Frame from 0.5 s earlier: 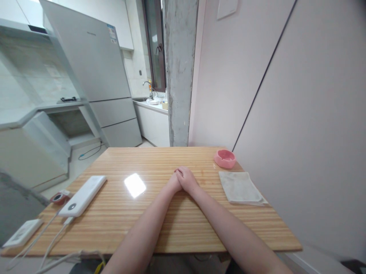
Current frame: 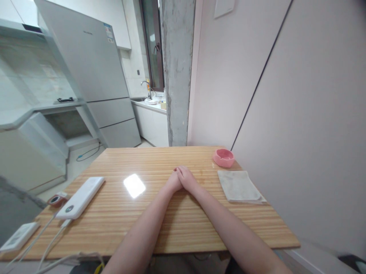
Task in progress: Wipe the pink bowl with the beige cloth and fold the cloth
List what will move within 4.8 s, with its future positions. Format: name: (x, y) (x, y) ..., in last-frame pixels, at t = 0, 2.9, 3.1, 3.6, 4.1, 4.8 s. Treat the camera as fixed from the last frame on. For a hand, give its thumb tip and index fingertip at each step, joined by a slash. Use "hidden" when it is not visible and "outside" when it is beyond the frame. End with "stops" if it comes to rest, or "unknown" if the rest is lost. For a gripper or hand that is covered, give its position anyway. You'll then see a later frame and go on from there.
beige cloth: (240, 186) hidden (112, 193) stops
right hand: (178, 169)/(174, 169) (188, 161)/(191, 164) (186, 161)/(189, 164) (184, 164)/(183, 161) stops

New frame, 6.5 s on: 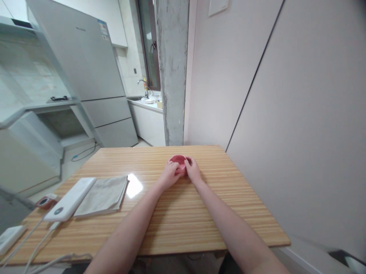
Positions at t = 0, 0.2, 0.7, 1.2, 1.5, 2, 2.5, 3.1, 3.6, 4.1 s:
pink bowl: (180, 164) (180, 163) (179, 166) (178, 166) (179, 162) (174, 172) (179, 162) (168, 161) (171, 159) (170, 159)
beige cloth: (104, 195) (104, 195) (106, 192) (139, 195) (167, 193) (178, 159) (182, 163) (173, 168) stops
left hand: (183, 173)/(178, 174) (182, 173)/(180, 168) (127, 185)/(130, 185) (126, 187)/(124, 177) (160, 174)/(166, 162) (169, 160)/(171, 161) (173, 160)/(173, 158) (166, 160)/(164, 154) (168, 160)/(166, 161) (167, 161)/(167, 159)
right hand: (185, 160)/(184, 158) (185, 160)/(185, 159) (185, 160)/(185, 159) (183, 161)/(183, 156) (167, 181)/(167, 166) (180, 167)/(177, 162) (176, 172)/(176, 166) (173, 175)/(170, 174) (174, 170)/(172, 171) (173, 171)/(171, 171)

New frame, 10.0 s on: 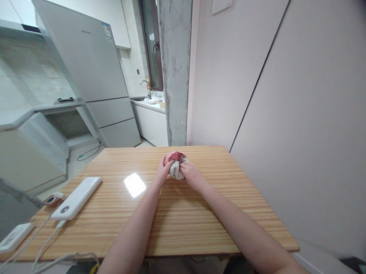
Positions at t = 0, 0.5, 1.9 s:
right hand: (178, 173)/(173, 170) (179, 172)/(175, 169) (185, 170)/(180, 163)

